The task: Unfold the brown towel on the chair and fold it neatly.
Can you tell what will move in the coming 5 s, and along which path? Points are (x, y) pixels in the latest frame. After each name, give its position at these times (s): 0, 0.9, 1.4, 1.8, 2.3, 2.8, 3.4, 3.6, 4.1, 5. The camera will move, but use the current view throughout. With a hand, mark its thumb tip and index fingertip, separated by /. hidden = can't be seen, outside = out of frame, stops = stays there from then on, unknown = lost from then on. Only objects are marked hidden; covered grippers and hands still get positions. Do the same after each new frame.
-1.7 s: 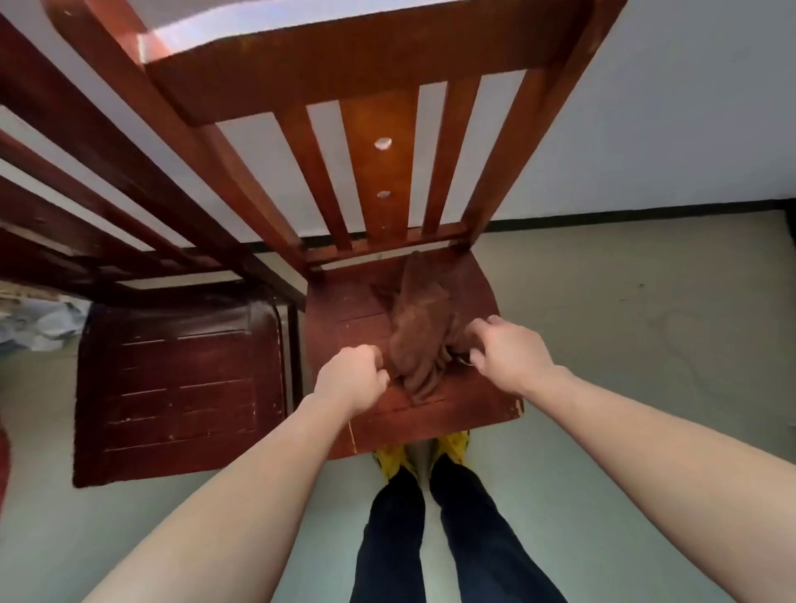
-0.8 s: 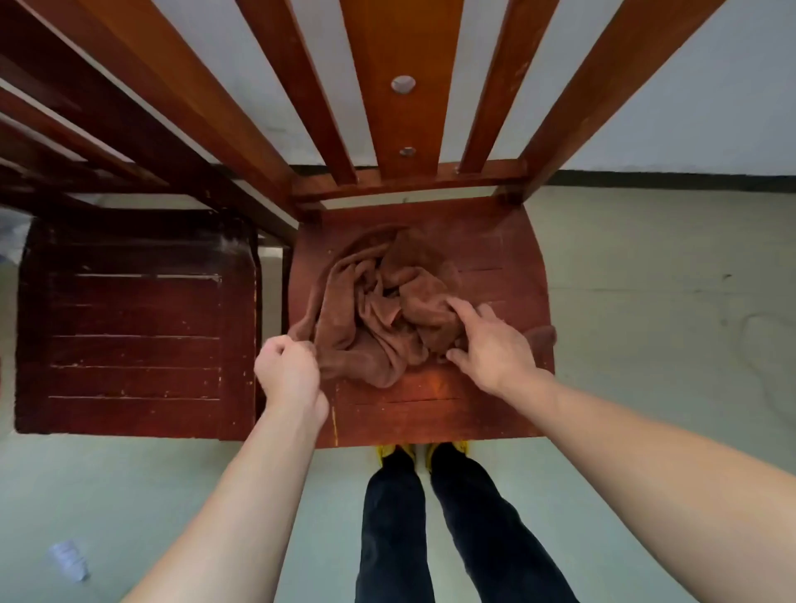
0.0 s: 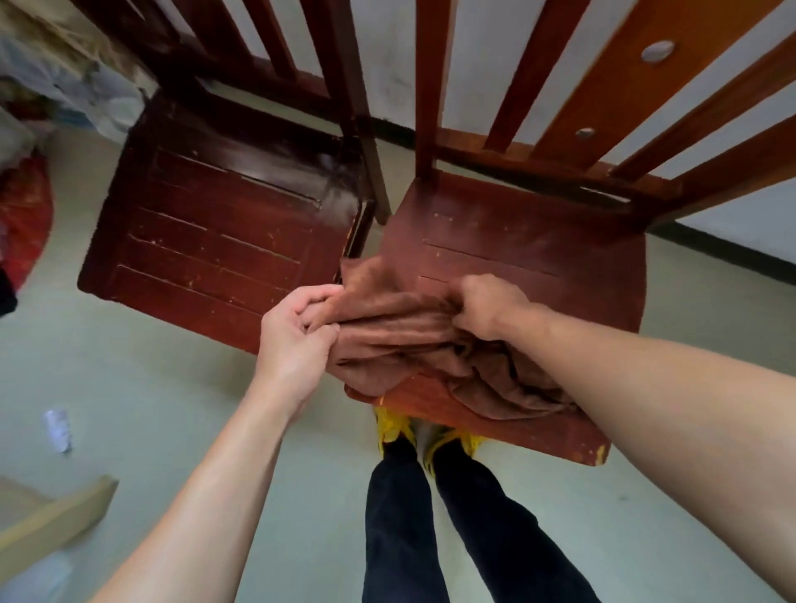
brown towel: (429, 342) (325, 262) (297, 268) (276, 265) (243, 245) (214, 227) (277, 246) (296, 250) (326, 253) (337, 278)
left hand: (334, 334)/(348, 291) (210, 179)/(194, 172) (174, 254)/(160, 255) (157, 264)/(145, 262) (106, 264)/(108, 244) (133, 241)/(133, 222) (400, 319)/(415, 306) (439, 306)/(449, 295) (474, 326)/(474, 316) (450, 301)/(456, 297)
right hand: (455, 317)/(455, 295) (353, 192)/(361, 180) (255, 181)/(262, 166) (214, 154)/(239, 147) (177, 99)/(177, 93) (245, 179)/(243, 153) (511, 335)/(522, 315) (524, 347)/(525, 344) (567, 210)/(574, 198) (554, 254)/(575, 260)

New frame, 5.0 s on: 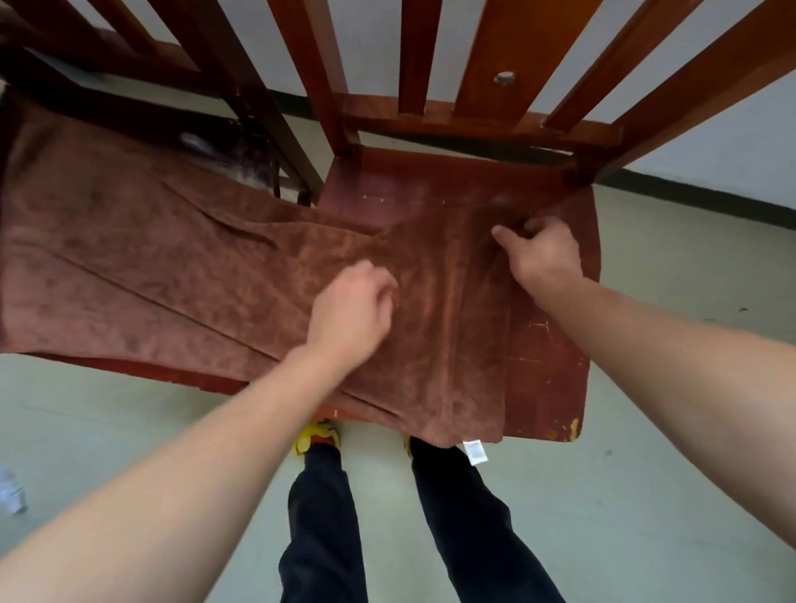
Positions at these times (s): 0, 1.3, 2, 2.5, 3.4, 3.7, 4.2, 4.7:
brown towel: (267, 283) (307, 278) (291, 287) (291, 287) (291, 287) (291, 287) (291, 287) (286, 279)
left hand: (387, 294)/(395, 288) (375, 389)/(372, 387) (211, 410)/(204, 391) (87, 337)/(52, 315) (24, 319)/(24, 293) (128, 309)/(147, 303) (478, 396)/(477, 389) (530, 452)/(532, 425)
right hand: (497, 223)/(522, 226) (550, 350)/(556, 334) (395, 372)/(396, 337) (188, 223)/(197, 163) (71, 182)/(73, 151) (295, 252)/(307, 239) (539, 267)/(523, 245) (528, 214)/(543, 183)

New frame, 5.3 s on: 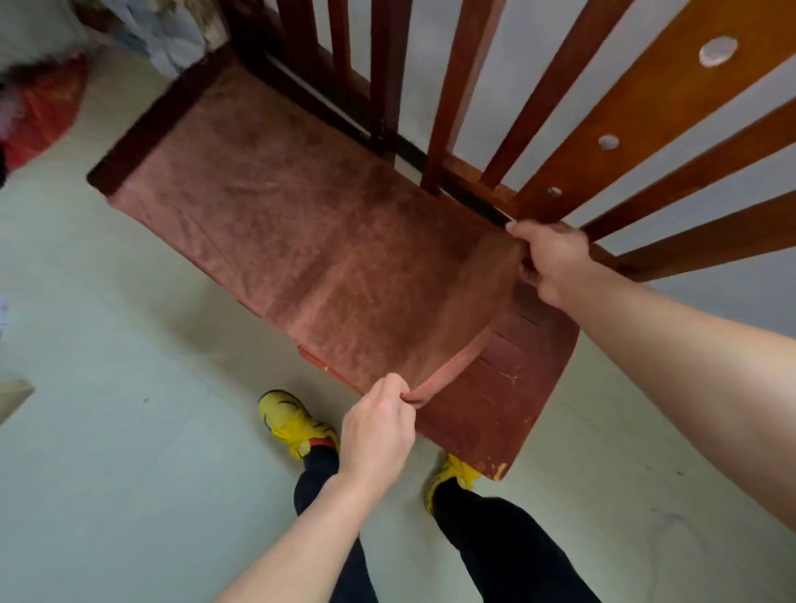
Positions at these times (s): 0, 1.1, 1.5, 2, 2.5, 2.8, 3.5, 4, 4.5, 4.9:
brown towel: (330, 230) (233, 179) (246, 191) (236, 184) (244, 177) (245, 173) (266, 196) (264, 185) (260, 186) (232, 187)
left hand: (401, 400)/(405, 398) (81, 169)/(91, 170) (119, 187)/(122, 186) (121, 186)/(120, 184) (140, 175)/(141, 173) (172, 182)/(181, 173) (233, 142)/(253, 112) (247, 104)/(256, 73) (159, 209)/(146, 211) (113, 205)/(91, 194)
right hand: (505, 224)/(518, 225) outside (215, 47)/(222, 46) (220, 51)/(230, 62) (254, 57)/(253, 57) (290, 186)/(280, 181) (382, 150)/(400, 160) (377, 166)/(391, 186) (271, 292)/(272, 306) (251, 304)/(253, 307)

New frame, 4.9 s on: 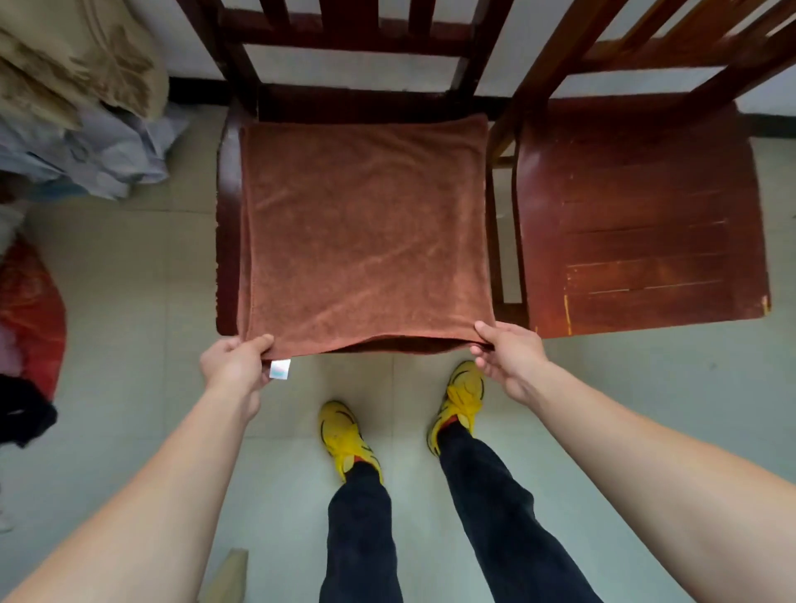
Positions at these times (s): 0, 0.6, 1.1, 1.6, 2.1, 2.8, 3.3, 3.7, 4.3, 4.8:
brown towel: (367, 236) (345, 266) (354, 250) (356, 253) (353, 232) (353, 232) (346, 238) (337, 236) (359, 243) (358, 240)
left hand: (271, 337)/(254, 341) (224, 348)/(214, 352) (261, 280)/(262, 266) (282, 174)/(260, 153) (251, 142)/(233, 118) (375, 316)/(373, 319) (449, 325)/(444, 344) (467, 319)/(467, 326) (453, 343)/(451, 339) (477, 326)/(443, 352)
right hand: (475, 327)/(480, 328) (482, 345)/(501, 341) (468, 299)/(476, 295) (459, 145)/(470, 154) (454, 123)/(476, 124) (468, 312)/(481, 309) (454, 117)/(443, 85) (444, 119)/(440, 115) (454, 95)/(451, 87) (479, 111)/(471, 99)

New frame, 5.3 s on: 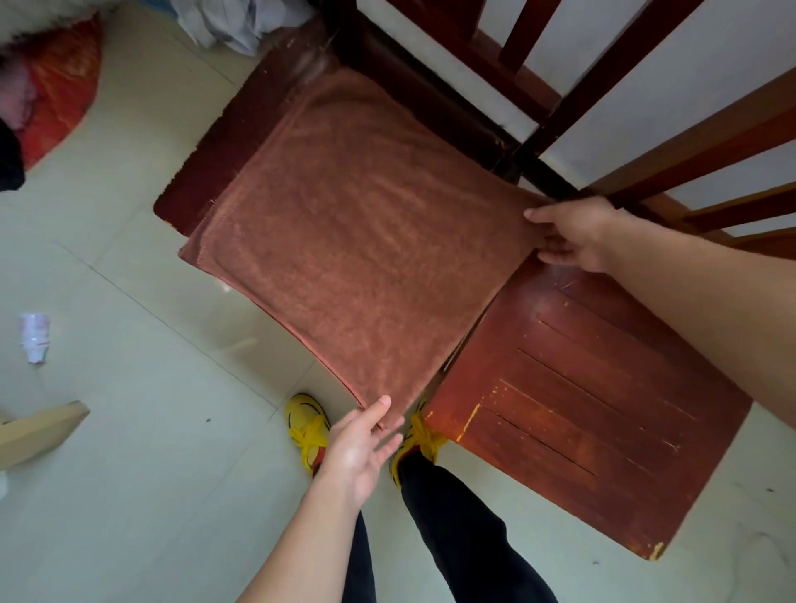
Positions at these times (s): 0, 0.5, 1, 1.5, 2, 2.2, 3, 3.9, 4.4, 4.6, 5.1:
brown towel: (367, 236) (321, 213) (306, 210) (321, 201) (332, 210) (318, 208) (277, 217) (318, 201) (314, 191) (314, 191) (321, 183)
left hand: (393, 403)/(378, 407) (240, 339)/(241, 341) (153, 251)/(156, 247) (227, 228)/(213, 226) (227, 254)/(222, 250) (223, 261)/(224, 264) (174, 254)/(177, 253) (283, 137)/(304, 135) (252, 207)/(255, 214) (265, 184)/(281, 176) (294, 239)/(339, 145)
right hand: (523, 216)/(532, 215) (418, 90)/(432, 90) (314, 46)/(322, 54) (372, 45)/(371, 45) (324, 310)/(317, 326) (308, 300)/(307, 327) (327, 293)/(320, 291) (379, 162)/(373, 156) (371, 262)/(364, 261) (375, 222)/(396, 240) (341, 230)/(362, 231)

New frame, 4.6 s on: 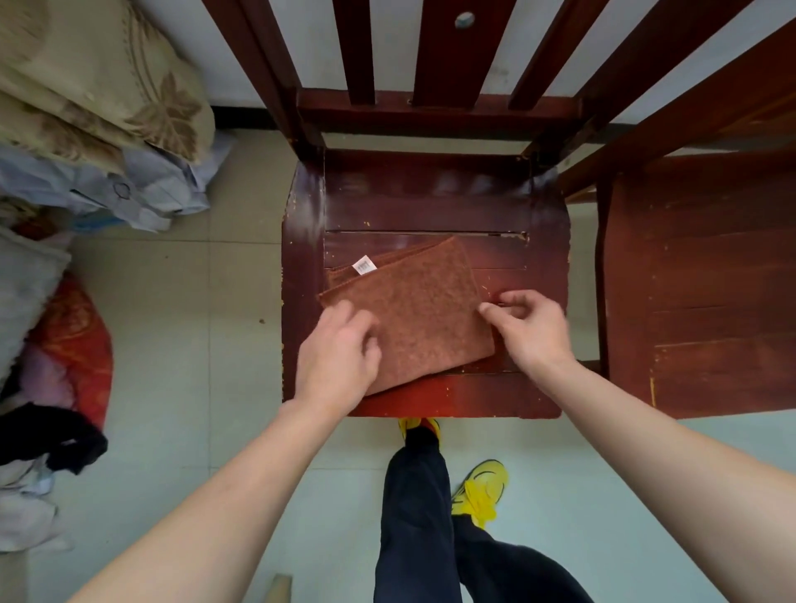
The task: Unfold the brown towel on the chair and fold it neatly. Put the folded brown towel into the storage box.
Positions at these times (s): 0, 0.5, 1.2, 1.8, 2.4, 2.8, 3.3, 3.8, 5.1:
brown towel: (410, 313) (422, 308) (383, 320) (378, 325) (379, 325) (393, 360) outside hidden hidden
left hand: (374, 340)/(378, 323) (422, 363)/(398, 259) (369, 274)/(366, 254) (321, 279)/(339, 269) (375, 285)/(377, 239) (357, 340)/(385, 303) (666, 593)/(707, 559) unknown
right hand: (479, 303)/(497, 300) (457, 329)/(474, 318) (386, 385)/(388, 337) (388, 374)/(378, 357) (390, 390)/(384, 367) (418, 387)/(438, 345) outside unknown

